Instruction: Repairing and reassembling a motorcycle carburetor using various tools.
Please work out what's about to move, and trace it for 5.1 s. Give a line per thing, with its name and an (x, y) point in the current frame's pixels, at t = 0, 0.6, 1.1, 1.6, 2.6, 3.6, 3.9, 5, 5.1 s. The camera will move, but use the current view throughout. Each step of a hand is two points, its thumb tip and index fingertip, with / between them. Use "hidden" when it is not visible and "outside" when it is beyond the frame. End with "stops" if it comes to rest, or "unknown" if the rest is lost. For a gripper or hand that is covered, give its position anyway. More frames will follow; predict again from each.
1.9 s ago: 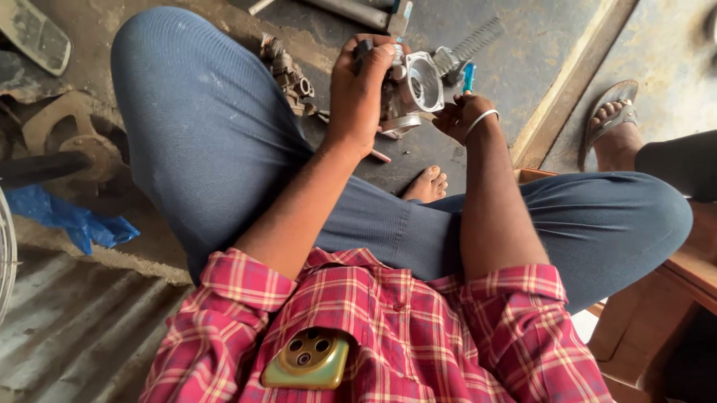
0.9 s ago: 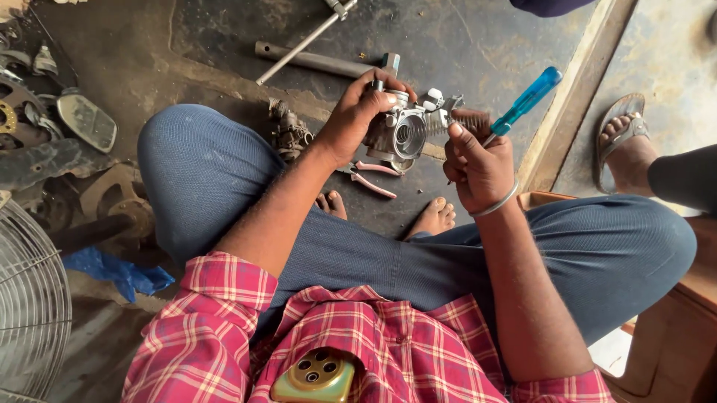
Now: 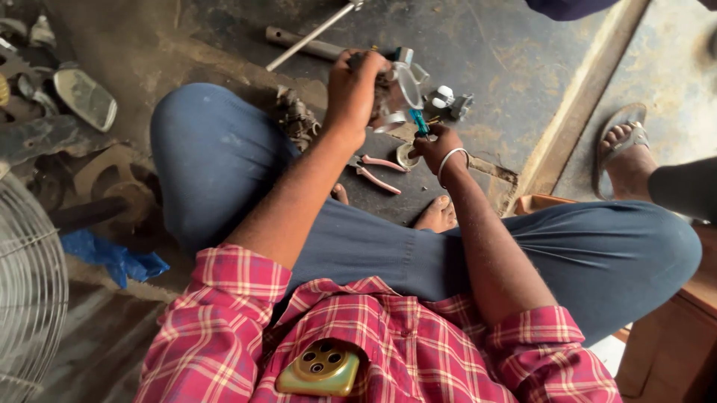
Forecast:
silver carburetor body: (393, 96) (393, 98) (414, 118) (430, 148) (427, 154) (429, 156) (439, 154) (411, 126) (412, 126)
blue-handled screwdriver: (421, 124) (428, 112) (532, 183) (493, 165) (491, 169) (490, 174) (502, 168) (469, 149) (470, 146)
left hand: (375, 58)/(375, 60) (381, 61)/(382, 64) (398, 85)/(409, 77) (419, 115)/(439, 104) (419, 122)/(437, 112) (422, 125)/(440, 115) (428, 122)/(453, 108) (406, 91)/(405, 95) (401, 91)/(400, 96)
right hand: (418, 141)/(423, 131) (423, 119)/(425, 116) (500, 167)/(509, 163) (462, 168)/(474, 140) (459, 175)/(469, 144) (456, 175)/(466, 143) (480, 164)/(479, 146) (474, 130)/(469, 128) (477, 129)/(470, 127)

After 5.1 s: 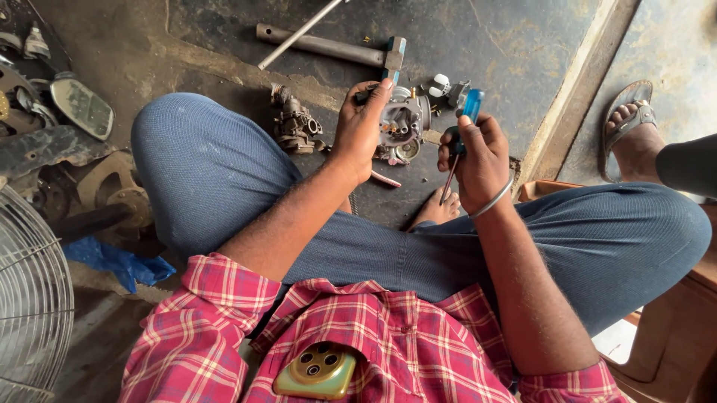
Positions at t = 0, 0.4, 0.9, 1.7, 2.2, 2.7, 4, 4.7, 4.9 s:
silver carburetor body: (400, 120) (396, 111) (393, 108) (394, 108) (396, 108) (368, 57) (432, 355) (466, 356) (463, 349)
blue-handled screwdriver: (460, 137) (497, 129) (464, 164) (452, 165) (438, 162) (428, 152) hidden hidden hidden
left hand: (386, 85)/(387, 89) (376, 76)/(376, 84) (371, 77)/(373, 81) (376, 78)/(376, 80) (377, 79)/(378, 82) (358, 57)/(348, 48) outside/(457, 310) outside/(497, 334) outside/(493, 329)
right hand: (466, 119)/(460, 117) (499, 143)/(517, 125) (470, 178)/(489, 157) (448, 178)/(468, 159) (431, 181)/(451, 155) (440, 181)/(445, 159) (493, 374)/(486, 354) (437, 328)/(435, 296) (387, 287)/(390, 245)

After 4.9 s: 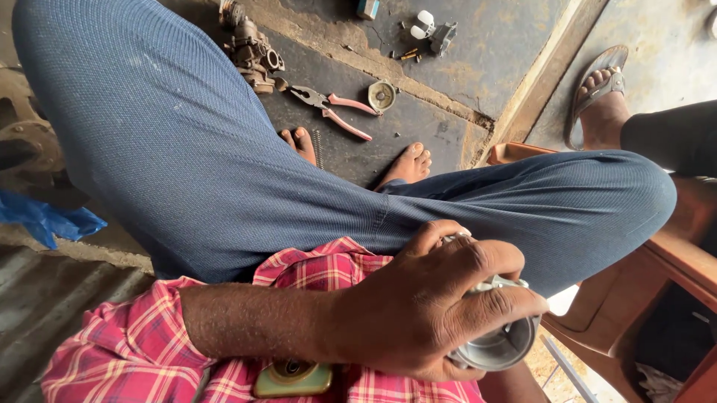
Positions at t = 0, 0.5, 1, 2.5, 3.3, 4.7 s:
silver carburetor body: (493, 325) (426, 245) (354, 130) (334, 129) (368, 140) (368, 126)
blue-handled screwdriver: hidden hidden (462, 211) (491, 245) (472, 200) (504, 175)
left hand: (482, 396)/(539, 304) (440, 291)/(457, 217) (325, 105)/(352, 90) (285, 88)/(350, 71) (317, 102)/(381, 97) (350, 131)/(362, 111)
right hand: (402, 256)/(402, 209) (420, 233)/(418, 193) (475, 234)/(499, 221) (532, 300)/(575, 261) (467, 222)/(534, 193) (699, 277)/(638, 110)

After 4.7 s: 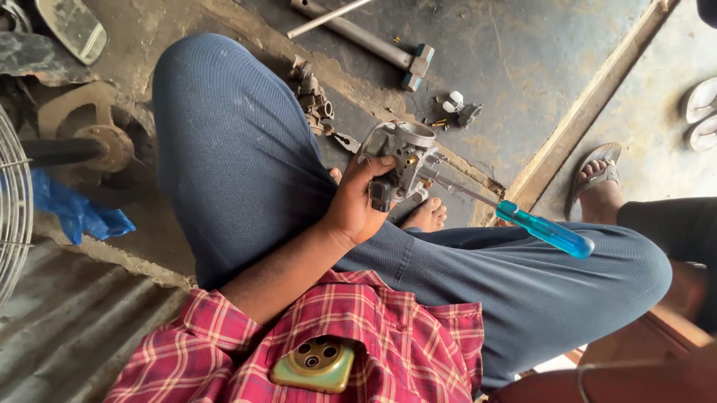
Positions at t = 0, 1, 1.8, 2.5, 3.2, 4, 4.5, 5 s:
silver carburetor body: (400, 160) (483, 272) (458, 217) (458, 216) (455, 217) (433, 199) stops
blue-handled screwdriver: (515, 215) hidden (493, 183) (477, 181) (487, 182) (488, 216) (501, 220) (496, 217)
left hand: (384, 163)/(396, 148) (474, 314)/(511, 247) (455, 248)/(474, 193) (455, 265)/(460, 147) (445, 259)/(464, 153) (425, 213)/(430, 160) (430, 211)/(439, 176) (422, 208)/(439, 174)
right hand: (673, 300)/(628, 172) (485, 240)/(471, 229) (480, 206)/(463, 191) (468, 212)/(462, 204) (471, 210)/(462, 196) (469, 213)/(469, 193) (490, 215)/(492, 180) (478, 212)/(472, 193)

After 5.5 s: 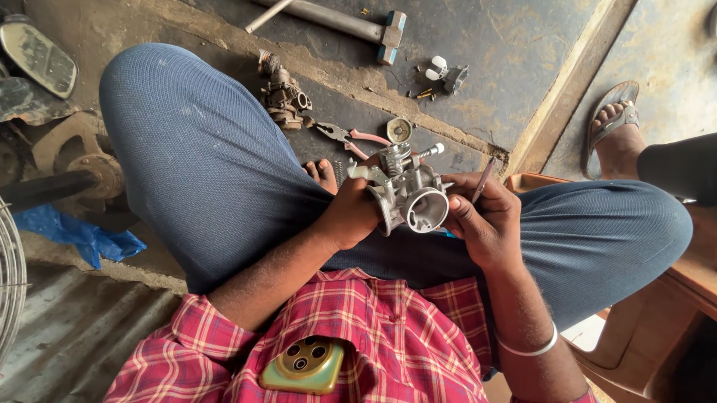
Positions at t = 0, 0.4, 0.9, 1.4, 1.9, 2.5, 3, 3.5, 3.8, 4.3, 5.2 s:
silver carburetor body: (408, 194) (409, 192) (427, 189) (394, 152) (416, 100) (426, 92) (430, 95) stops
blue-handled screwdriver: (475, 197) (474, 197) (487, 180) (483, 188) (571, 129) (512, 132) (484, 125) (475, 123) (473, 123) (471, 123) (496, 129)
left hand: (404, 201)/(413, 162) (407, 205)/(410, 179) (397, 186)/(420, 153) (388, 139)/(376, 119) (425, 95)/(412, 62) (429, 77)/(410, 55) (432, 77)/(414, 56) stops
right hand: (453, 199)/(447, 182) (452, 200)/(445, 180) (474, 177)/(463, 160) (476, 215)/(517, 147) (581, 147)/(638, 141) (525, 167)/(576, 140) (483, 146)/(522, 121) (474, 141)/(506, 115) (473, 139)/(503, 116) (470, 138)/(500, 116) (495, 151)/(544, 124)

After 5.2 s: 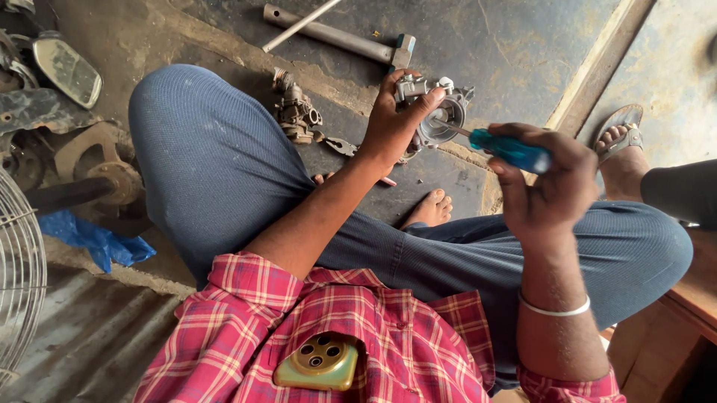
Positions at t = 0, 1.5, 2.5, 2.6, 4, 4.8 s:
blue-handled screwdriver: (493, 143) (469, 138) (517, 144) (528, 145) (451, 132) (577, 151)
left hand: (436, 95)/(420, 75) (432, 96)/(416, 78) (432, 94)/(414, 74) (431, 91)/(412, 73) (430, 96)/(412, 91) (431, 102)/(423, 78)
right hand: (492, 164)/(539, 139) (464, 150)/(495, 132) (532, 128)/(517, 106) (546, 134)/(505, 110) (457, 140)/(465, 137) (607, 184)/(586, 161)

